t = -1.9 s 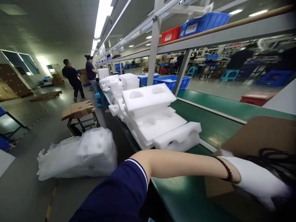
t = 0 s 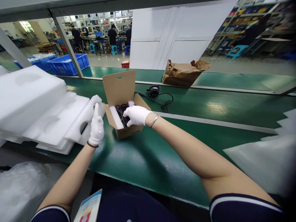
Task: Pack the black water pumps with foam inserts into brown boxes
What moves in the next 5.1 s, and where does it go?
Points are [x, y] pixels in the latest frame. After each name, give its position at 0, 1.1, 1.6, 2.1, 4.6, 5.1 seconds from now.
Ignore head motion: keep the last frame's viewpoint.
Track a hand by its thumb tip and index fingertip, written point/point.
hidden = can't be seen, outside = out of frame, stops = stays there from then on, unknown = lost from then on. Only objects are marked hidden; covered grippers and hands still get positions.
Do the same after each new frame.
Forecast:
brown cardboard box: [126, 117] [128, 119] [127, 117] [128, 121] [144, 91] [144, 91]
left hand: [103, 114]/[103, 100] [121, 123]/[105, 111] [124, 133]/[119, 125] [127, 137]/[120, 128] unknown
right hand: [128, 125]/[125, 118] [141, 116]/[133, 109] [138, 128]/[135, 123] [127, 130]/[131, 133] unknown

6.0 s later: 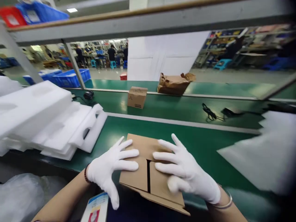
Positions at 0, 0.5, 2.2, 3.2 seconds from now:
brown cardboard box: [150, 173] [151, 163] [131, 118] [138, 121]
white foam insert with oval hole: [87, 125] [87, 125] [87, 125] [102, 129]
left hand: [126, 206]/[139, 170] [139, 190]/[145, 164] [114, 111]/[116, 114] [96, 112]/[94, 108]
right hand: [162, 194]/[153, 176] [155, 199]/[154, 171] unknown

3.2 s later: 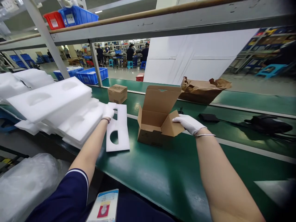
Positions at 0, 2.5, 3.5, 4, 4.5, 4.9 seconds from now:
brown cardboard box: [157, 125] [144, 117] stops
black water pump with cable: [271, 125] [235, 110] [242, 130] [249, 147] [170, 167] [154, 171]
black power adapter with cord: [209, 118] [191, 123] [210, 148] [219, 160] stops
white foam insert with round hole: hidden hidden hidden hidden outside [228, 166]
left hand: [113, 110]/[112, 105] [162, 153]/[168, 144] unknown
right hand: [173, 119]/[172, 120] [226, 117]/[215, 125] unknown

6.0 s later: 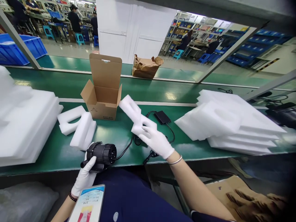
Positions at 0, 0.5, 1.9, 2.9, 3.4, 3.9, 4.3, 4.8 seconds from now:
black water pump with cable: [102, 155] [102, 155] [106, 149] [113, 141] [113, 143] [107, 141] [106, 143] [111, 140]
white foam insert block: [83, 131] [83, 131] [83, 131] [83, 131] [83, 131] [89, 136] [94, 141] [96, 138]
white foam insert with round hole: [130, 108] [129, 114] [126, 123] [126, 141] [128, 142] [125, 129] [122, 131] [124, 131]
white foam insert with round hole: [144, 126] [170, 120] [170, 126] stops
left hand: [94, 154]/[89, 144] [95, 153]/[91, 143] [101, 150]/[102, 148] [115, 142]/[101, 132] [122, 152]/[101, 134] unknown
right hand: [137, 135]/[139, 126] [155, 121]/[159, 116] [136, 130]/[128, 128] [128, 123]/[118, 132] [116, 139]/[116, 127] [107, 149]/[108, 145] [100, 147]/[103, 144] [105, 152]/[107, 145]

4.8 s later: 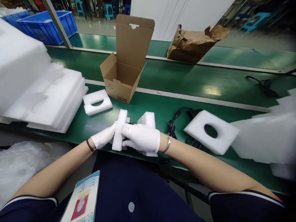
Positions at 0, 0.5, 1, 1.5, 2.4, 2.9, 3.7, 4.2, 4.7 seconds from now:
brown cardboard box: [123, 75] [123, 75] [123, 75] [123, 75] [123, 75] [130, 73] [135, 92] stops
black water pump with cable: [132, 133] [134, 134] [140, 138] [135, 138] [136, 136] [133, 136] [133, 136] [150, 107] [132, 88]
white foam insert block: [117, 126] [120, 124] [120, 134] [120, 135] [118, 136] [119, 132] [119, 132] [128, 109] [119, 85]
white foam insert with round hole: [148, 126] [151, 131] [156, 139] [156, 127] [150, 143] [149, 139] [149, 139] [179, 98] [145, 81]
right hand: [124, 143]/[126, 137] [182, 139]/[179, 140] [174, 84]/[168, 98] [131, 147]/[136, 135] [154, 124]/[151, 118] [145, 95]/[144, 81] [164, 134]/[162, 137] unknown

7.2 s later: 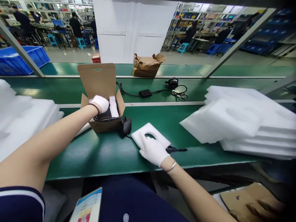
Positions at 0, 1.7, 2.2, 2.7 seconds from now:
black power adapter with cord: [126, 126] [104, 60] [102, 100] hidden
white foam insert block: [92, 105] hidden [80, 111] [80, 111]
white foam insert with round hole: [150, 137] [164, 132] [164, 132] hidden
left hand: [107, 106]/[107, 106] [114, 121]/[106, 102] [115, 123]/[110, 111] [110, 114]/[111, 113]
right hand: [145, 144]/[144, 132] [100, 72]/[108, 53] [104, 103]/[103, 101] unknown

